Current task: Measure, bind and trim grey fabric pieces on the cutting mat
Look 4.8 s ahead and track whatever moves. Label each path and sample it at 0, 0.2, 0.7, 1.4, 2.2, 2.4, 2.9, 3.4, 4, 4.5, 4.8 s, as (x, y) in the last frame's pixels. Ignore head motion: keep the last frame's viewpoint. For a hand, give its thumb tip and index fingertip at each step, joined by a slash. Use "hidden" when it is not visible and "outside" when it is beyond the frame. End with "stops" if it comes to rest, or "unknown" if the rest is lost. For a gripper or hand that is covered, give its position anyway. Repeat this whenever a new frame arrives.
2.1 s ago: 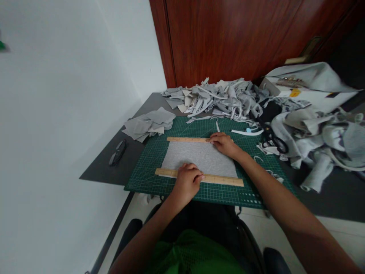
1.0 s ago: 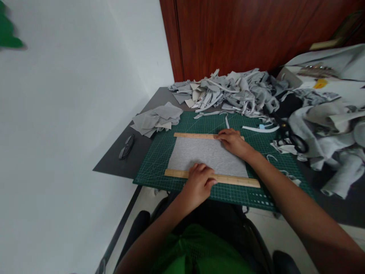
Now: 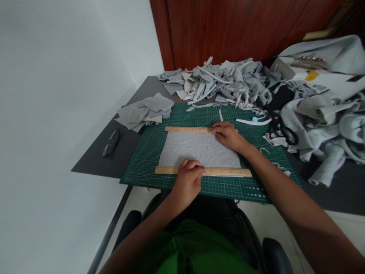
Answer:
narrow short wooden ruler: (201, 130) (201, 130) (201, 130) (201, 131) (202, 129) (202, 129) (201, 130) (200, 136) (193, 139) (194, 151) (195, 149)
left hand: (202, 171)/(207, 174) (197, 171)/(208, 174) (196, 173)/(208, 174) (198, 178)/(206, 179) (202, 180)/(206, 172) (202, 181)/(206, 170) (212, 183)/(206, 170) stops
right hand: (215, 132)/(207, 132) (215, 133)/(208, 133) (216, 133)/(208, 134) (215, 132)/(210, 134) (215, 132)/(212, 130) (215, 132)/(213, 129) (216, 132)/(216, 131) (215, 136)/(212, 136) (211, 139)/(207, 138) (208, 153)/(211, 152) (204, 150)/(201, 151)

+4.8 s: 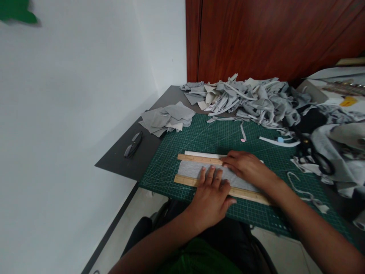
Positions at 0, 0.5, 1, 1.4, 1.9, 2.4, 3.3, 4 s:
narrow short wooden ruler: (219, 162) (225, 150) (226, 147) stops
right hand: (227, 164)/(222, 164) (230, 150)/(229, 151) (233, 150)/(224, 147) (235, 148)/(226, 146) (236, 148)/(229, 147) (241, 151)/(230, 148) stops

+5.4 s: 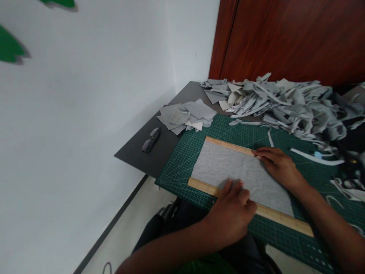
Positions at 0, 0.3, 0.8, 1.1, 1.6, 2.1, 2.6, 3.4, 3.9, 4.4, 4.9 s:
left hand: (248, 213)/(249, 208) (247, 213)/(251, 209) (246, 211)/(254, 205) (245, 211)/(251, 206) (241, 209)/(251, 209) (248, 209)/(250, 212) (248, 202)/(233, 167) (248, 206)/(229, 166) (248, 205)/(229, 165) (249, 207)/(229, 166) (255, 228)/(253, 192)

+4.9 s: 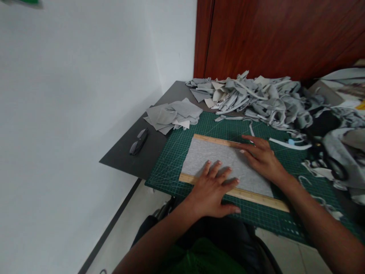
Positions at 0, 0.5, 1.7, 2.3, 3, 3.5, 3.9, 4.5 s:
left hand: (241, 214)/(238, 181) (241, 206)/(235, 178) (229, 186)/(236, 188) (229, 187)/(235, 187) (227, 187)/(233, 186) (229, 188)/(231, 191) stops
right hand: (242, 152)/(235, 146) (242, 159)/(231, 157) (238, 160)/(231, 155) (245, 148)/(242, 145) stops

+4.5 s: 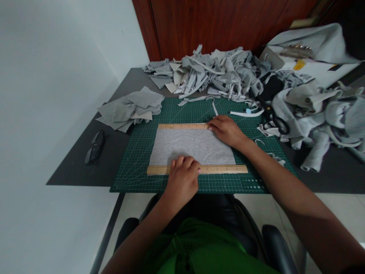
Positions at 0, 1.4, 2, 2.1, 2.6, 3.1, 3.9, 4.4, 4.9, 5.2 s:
left hand: (198, 170)/(199, 171) (202, 172)/(204, 169) (204, 174)/(204, 167) stops

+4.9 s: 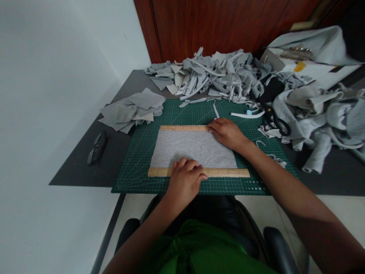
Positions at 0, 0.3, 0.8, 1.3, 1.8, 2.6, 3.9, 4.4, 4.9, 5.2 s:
right hand: (210, 130)/(207, 129) (210, 130)/(208, 129) (210, 130)/(207, 129) (210, 130)/(207, 129) (210, 131)/(207, 129) (210, 132)/(206, 130) (211, 132)/(206, 130) (210, 132)/(204, 130) (223, 119)/(217, 117) (217, 123)/(212, 121)

